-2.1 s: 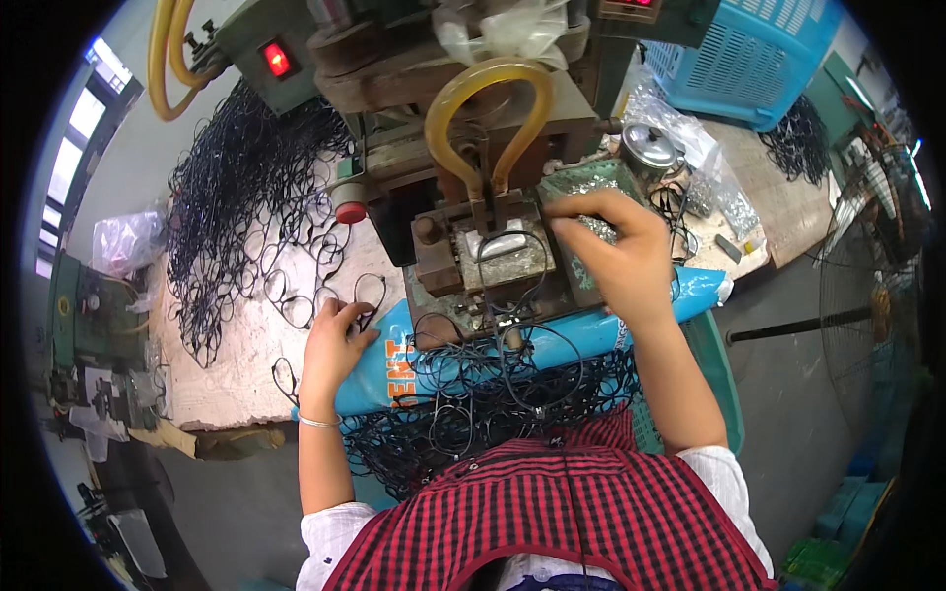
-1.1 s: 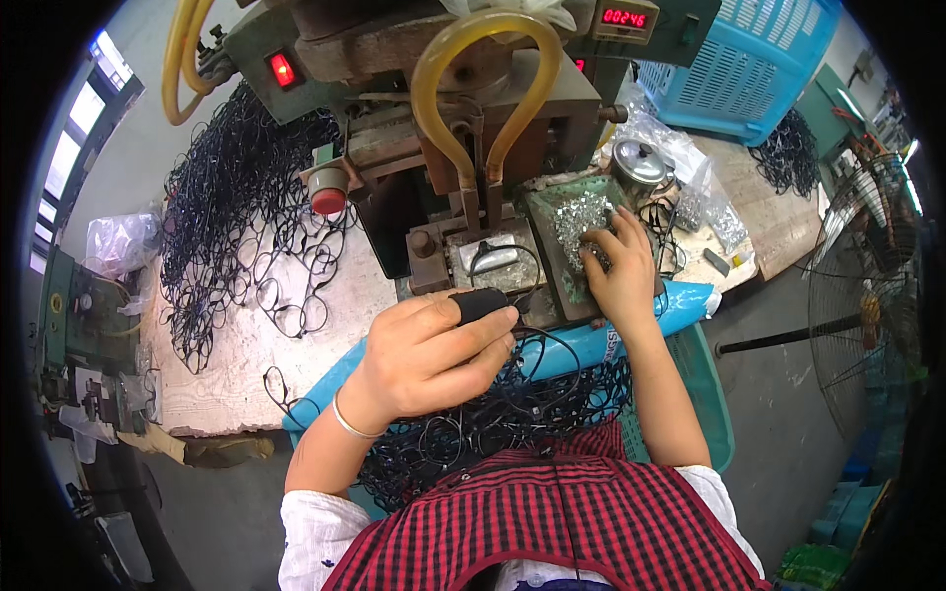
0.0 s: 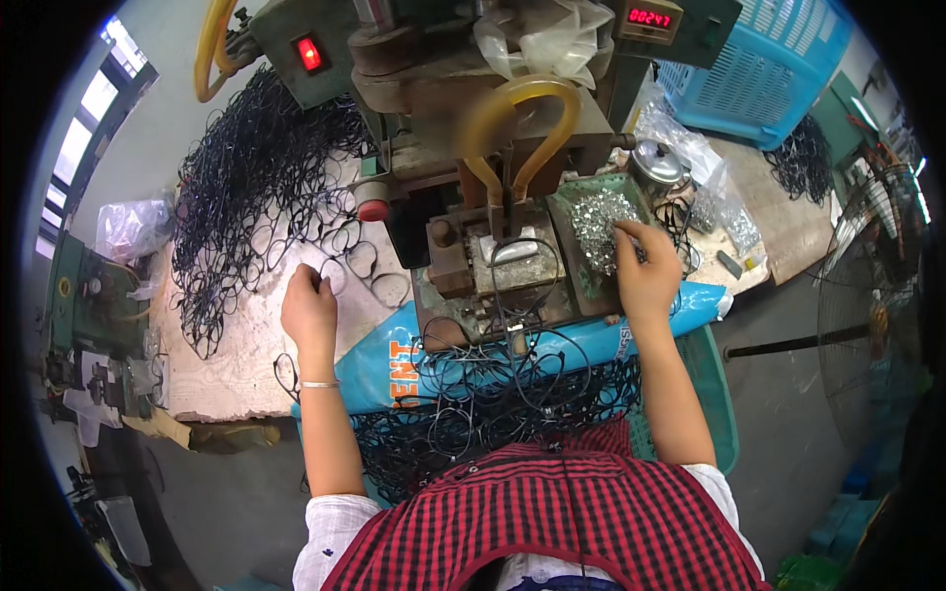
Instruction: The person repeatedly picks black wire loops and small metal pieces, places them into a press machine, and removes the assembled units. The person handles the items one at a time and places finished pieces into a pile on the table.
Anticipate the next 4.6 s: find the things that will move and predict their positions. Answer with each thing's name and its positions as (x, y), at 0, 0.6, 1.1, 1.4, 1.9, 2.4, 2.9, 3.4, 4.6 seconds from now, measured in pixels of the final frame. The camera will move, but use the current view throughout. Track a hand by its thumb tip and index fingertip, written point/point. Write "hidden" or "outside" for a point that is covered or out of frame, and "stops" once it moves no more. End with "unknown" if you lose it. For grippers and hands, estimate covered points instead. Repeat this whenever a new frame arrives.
black eyeglass frame: (319, 276) (329, 298) (334, 191) (341, 181) (514, 311) (540, 311) (537, 309) (537, 309) hidden
black eyeglass frame: (375, 275) (375, 275) (375, 275) (375, 275) (375, 275) (375, 275) (375, 275) (381, 270) (345, 177)
left hand: (322, 275)/(312, 279) (330, 291)/(346, 275) (306, 207)/(295, 195) (316, 195)/(316, 181) (482, 342)/(480, 336) (518, 332)/(529, 327) (402, 468)/(430, 409) (372, 299)/(378, 276) (336, 193)/(313, 186)
right hand: (622, 233)/(624, 227) (536, 232)/(533, 217) (502, 238)/(523, 177) (505, 239)/(531, 169) (601, 241)/(601, 214) (579, 248)/(576, 225) (620, 222)/(619, 210) (622, 229)/(626, 226) (506, 241)/(526, 178)

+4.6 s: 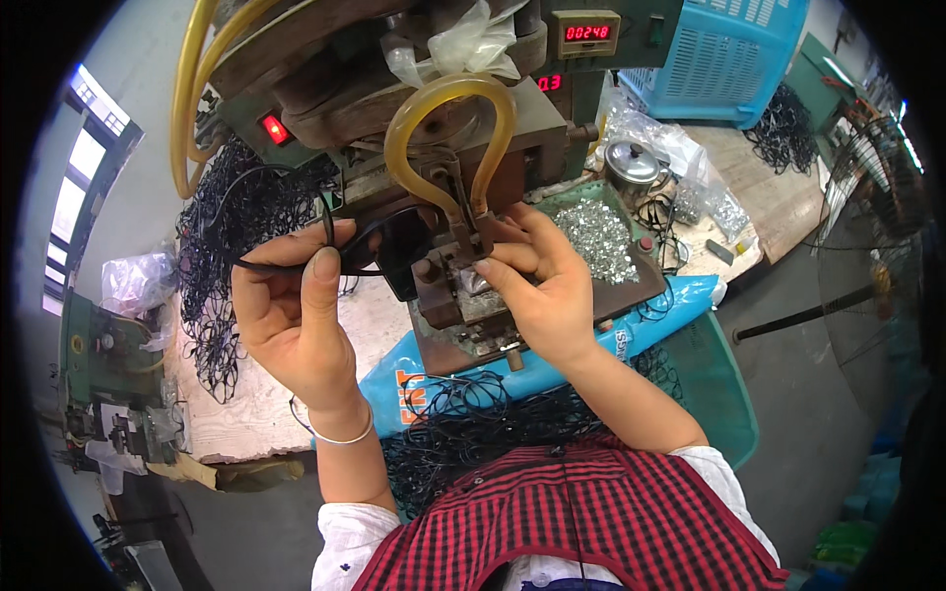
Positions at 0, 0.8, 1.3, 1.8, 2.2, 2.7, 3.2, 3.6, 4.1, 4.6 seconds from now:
black eyeglass frame: (328, 233) (526, 323) (522, 334) (522, 334) hidden hidden hidden hidden hidden hidden
black eyeglass frame: hidden hidden hidden (319, 336) (311, 252) (522, 329) (516, 332) (513, 336) (513, 336) hidden
black eyeglass frame: hidden hidden hidden hidden hidden (316, 350) (316, 350) (316, 350) (316, 330) (321, 261)
left hand: (321, 252)/(300, 247) (500, 354)/(509, 353) (351, 227)/(342, 210) (316, 306)/(311, 299) (338, 278)/(304, 284) (503, 354)/(497, 363) (508, 374)/(513, 362) (270, 313)/(269, 299) (309, 295)/(300, 301) (303, 263)/(287, 265)
right hand: (485, 269)/(499, 205) (553, 224)/(554, 212) (610, 230)/(612, 220) (545, 258)/(541, 239) (488, 263)/(501, 206) (598, 252)/(603, 241) (583, 227)/(580, 211) (587, 211)/(586, 203) (519, 248)/(519, 219) (483, 268)/(495, 209)

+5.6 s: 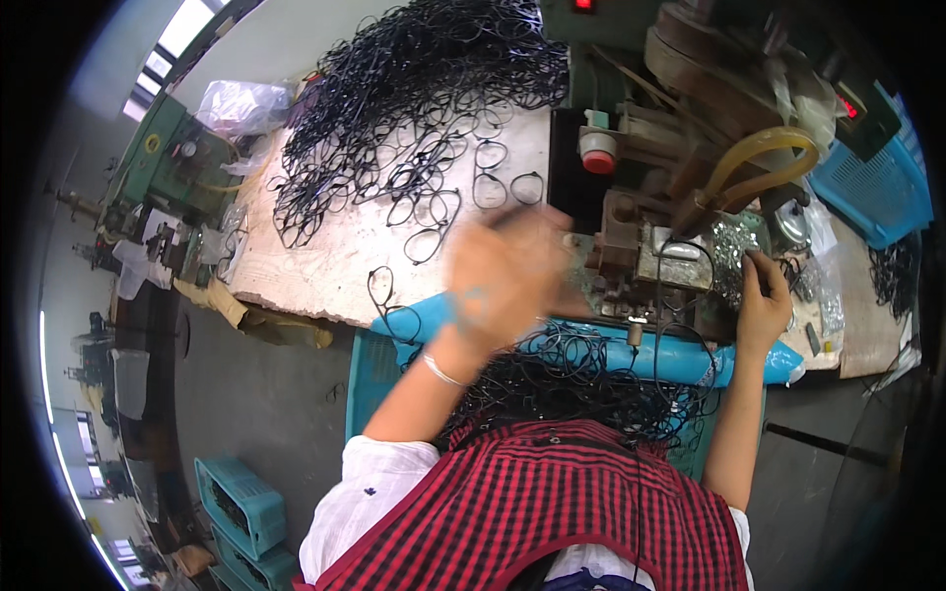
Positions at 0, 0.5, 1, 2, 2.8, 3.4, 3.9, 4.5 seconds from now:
black eyeglass frame: (433, 228) (433, 228) (472, 181) (661, 311) (653, 316) hidden hidden hidden
black eyeglass frame: hidden hidden hidden (480, 225) (438, 217) (545, 163) (686, 308) (669, 313)
left hand: (536, 253)/(546, 245) (403, 176)/(402, 165) (475, 180)/(469, 171) (650, 330)/(658, 331) (439, 223)/(434, 219) (517, 193)/(510, 152) (638, 321)/(649, 326) (591, 282)/(598, 275)
right hand: (750, 264)/(753, 254) (752, 301)/(755, 292) (690, 241)/(713, 200) (747, 268)/(751, 264) (737, 291)/(742, 281) (679, 236)/(702, 195) (731, 280)/(740, 273) (744, 273)/(746, 265)

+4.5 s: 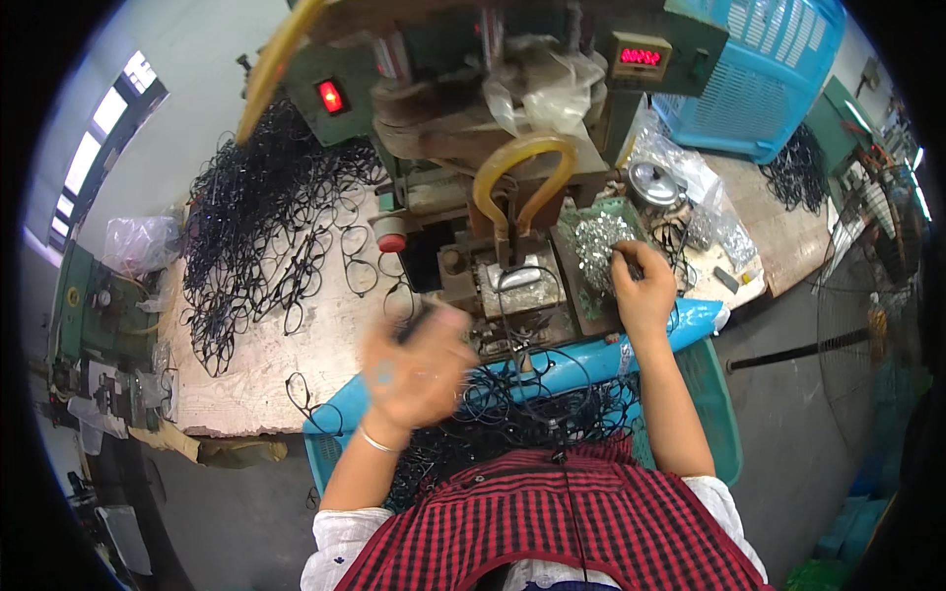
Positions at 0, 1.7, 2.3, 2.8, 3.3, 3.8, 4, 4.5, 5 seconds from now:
black eyeglass frame: hidden (326, 270) (415, 315) (402, 298) (539, 335) (529, 339) (529, 339) (529, 339) hidden
black eyeglass frame: hidden hidden hidden hidden (385, 291) (385, 291) (385, 291) (364, 298) (360, 245)
left hand: (452, 334)/(452, 327) (340, 285)/(326, 273) (420, 312)/(385, 303) (398, 309)/(379, 305) (528, 356)/(526, 359) (321, 320)/(319, 311) (378, 284)/(368, 270) (353, 292)/(349, 278) (361, 251)/(350, 231)
right hand: (618, 257)/(618, 249) (511, 268)/(521, 216) (539, 270)/(541, 219) (536, 272)/(542, 248) (610, 251)/(616, 244) (647, 257)/(648, 251) (611, 237)/(613, 224) (537, 259)/(544, 219) (515, 272)/(533, 207)

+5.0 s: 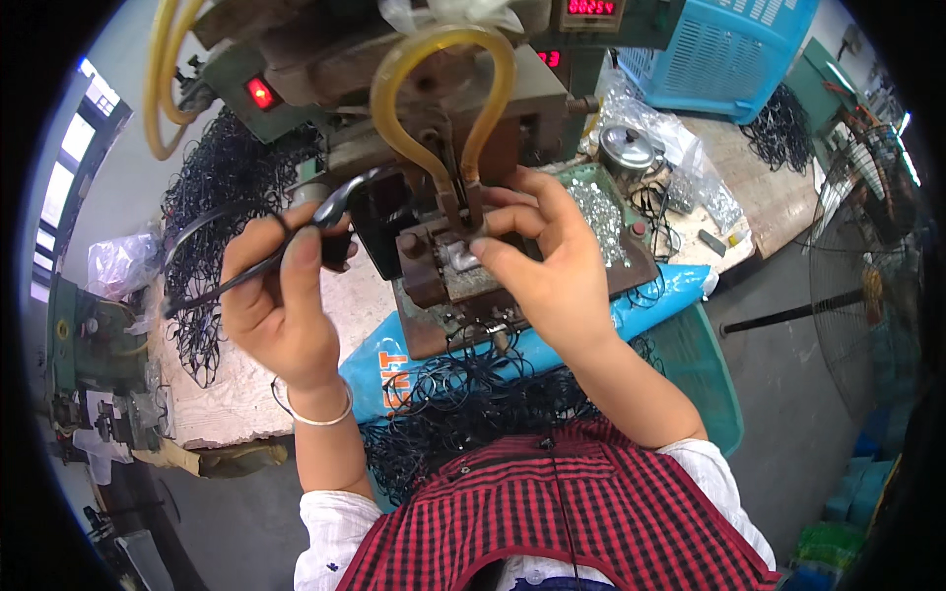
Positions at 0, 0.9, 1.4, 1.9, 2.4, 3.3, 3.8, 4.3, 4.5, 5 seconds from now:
black eyeglass frame: (288, 236) (506, 315) (506, 315) (506, 315) hidden hidden hidden hidden hidden hidden
black eyeglass frame: hidden hidden hidden (353, 304) (313, 337) (499, 316) (499, 316) (499, 316) hidden hidden
black eyeglass frame: hidden hidden hidden hidden hidden hidden hidden (305, 272) (280, 231) (508, 307)
left hand: (308, 242)/(295, 223) (443, 334)/(462, 341) (325, 240)/(328, 232) (348, 321)/(355, 303) (325, 342)/(324, 352) (364, 319)/(366, 303) (318, 252)/(308, 254) (295, 276)/(288, 273) (269, 263)/(244, 250) (493, 339)/(490, 343)
right hand: (479, 248)/(495, 178) (591, 213)/(594, 202) (613, 238)/(614, 228) (493, 232)/(499, 189) (521, 250)/(524, 199) (600, 222)/(600, 213) (615, 249)/(619, 240) (493, 238)/(503, 187) (475, 238)/(487, 180) (585, 235)/(587, 223)

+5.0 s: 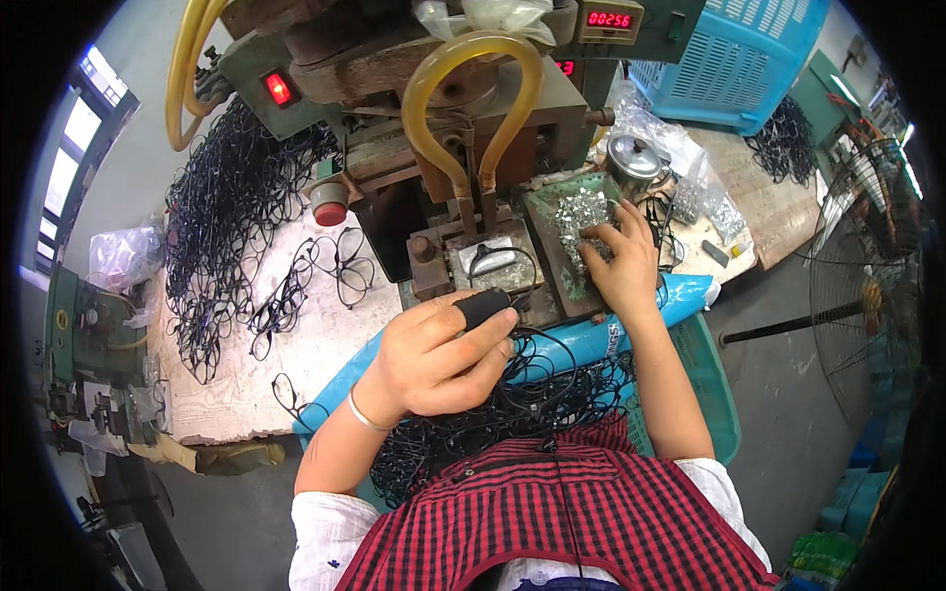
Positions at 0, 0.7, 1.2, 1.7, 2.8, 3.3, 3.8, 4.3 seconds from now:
black eyeglass frame: (520, 313) (514, 332) (514, 332) (514, 332) hidden hidden hidden hidden
black eyeglass frame: hidden hidden (319, 270) (316, 236) (508, 325) (508, 325) hidden hidden
black eyeglass frame: hidden hidden (351, 278) (351, 278) (351, 278) (342, 291) (299, 240) (519, 312)
left hand: (501, 345)/(498, 348) (329, 280)/(337, 268) (318, 285)/(313, 276) (292, 256)/(277, 235) (336, 241)/(308, 252) (328, 271)/(326, 277) (292, 259)/(278, 244) (498, 345)/(500, 346)
right hand: (590, 246)/(593, 234) (591, 234)/(594, 224) (510, 242)/(513, 203) (487, 257)/(507, 196) (591, 239)/(592, 232) (510, 241)/(513, 217) (490, 260)/(507, 199) (595, 236)/(600, 226)

